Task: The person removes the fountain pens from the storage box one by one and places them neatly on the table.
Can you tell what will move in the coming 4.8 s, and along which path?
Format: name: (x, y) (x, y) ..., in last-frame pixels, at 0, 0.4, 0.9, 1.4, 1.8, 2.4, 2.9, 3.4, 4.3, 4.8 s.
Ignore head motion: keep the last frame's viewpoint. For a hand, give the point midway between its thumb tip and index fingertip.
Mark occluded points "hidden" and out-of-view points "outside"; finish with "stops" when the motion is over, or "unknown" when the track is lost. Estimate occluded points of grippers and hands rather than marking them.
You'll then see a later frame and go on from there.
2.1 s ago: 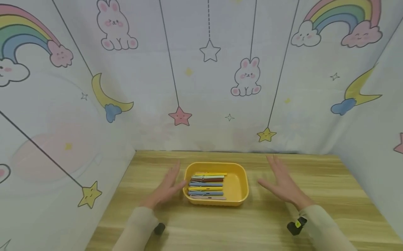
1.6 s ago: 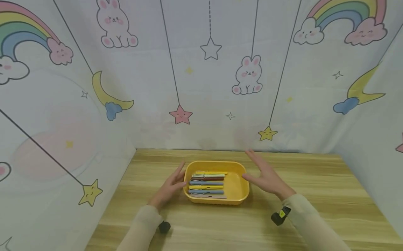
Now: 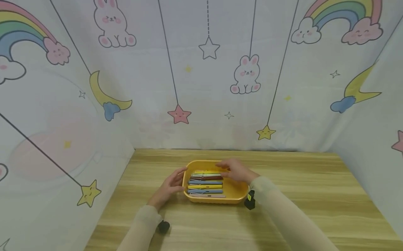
yellow fountain pen: (210, 172) (210, 172) (211, 172) (210, 173) (211, 173) (211, 170) (210, 166) (210, 169) (212, 164) (215, 165)
right hand: (214, 169) (216, 172) (217, 174) (217, 174) (220, 175) (218, 169) (217, 168) (218, 165) (219, 165) (223, 165)

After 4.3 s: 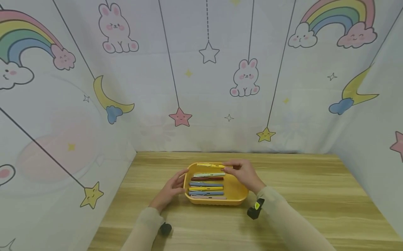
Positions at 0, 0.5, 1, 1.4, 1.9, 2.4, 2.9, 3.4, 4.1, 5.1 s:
yellow fountain pen: (212, 165) (216, 166) (231, 164) (245, 162) (259, 163) (262, 170) (264, 171) stops
right hand: (220, 166) (223, 166) (238, 163) (252, 161) (264, 163) (266, 169) stops

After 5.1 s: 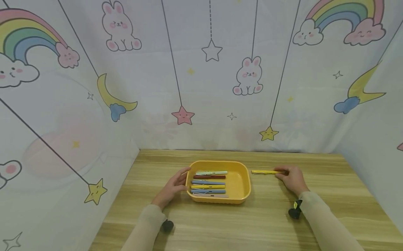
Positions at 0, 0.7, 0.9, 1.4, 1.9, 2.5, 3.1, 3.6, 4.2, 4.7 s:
right hand: (270, 170) (263, 160) (257, 160) (247, 159) (232, 160) (221, 163) (218, 168) (217, 171) (218, 171) (219, 173)

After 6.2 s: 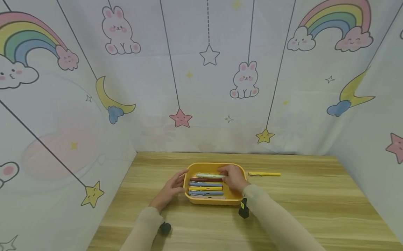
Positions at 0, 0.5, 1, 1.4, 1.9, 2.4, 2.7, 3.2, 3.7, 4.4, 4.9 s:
pale green fountain pen: (212, 176) (212, 170) (212, 169) (211, 168) (213, 170) (214, 171) (217, 170) (222, 169) (231, 167) (251, 166) (261, 169)
right hand: (217, 174) (215, 171) (216, 171) (216, 169) (217, 170) (219, 169) (222, 169) (227, 168) (237, 166) (255, 167) (265, 170)

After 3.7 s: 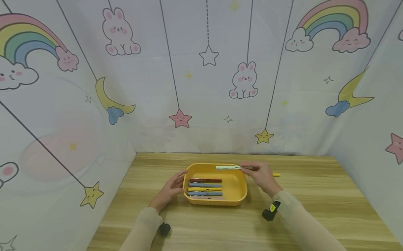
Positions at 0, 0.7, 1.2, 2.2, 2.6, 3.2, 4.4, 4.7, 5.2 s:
pale green fountain pen: (230, 167) (249, 167) (259, 171) (265, 181) stops
right hand: (236, 166) (254, 167) (264, 170) (269, 179) (268, 180) (267, 181) (266, 180) (266, 179) (264, 172)

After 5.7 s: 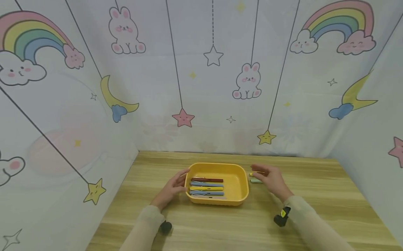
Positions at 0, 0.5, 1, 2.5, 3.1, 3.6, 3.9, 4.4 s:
dark red fountain pen: (207, 180) (207, 180) (207, 180) (207, 180) (209, 178) (211, 177) (211, 175) (213, 171)
right hand: (248, 168) (229, 167) (217, 169) (213, 177) (214, 178) (214, 177) (213, 176) (217, 172)

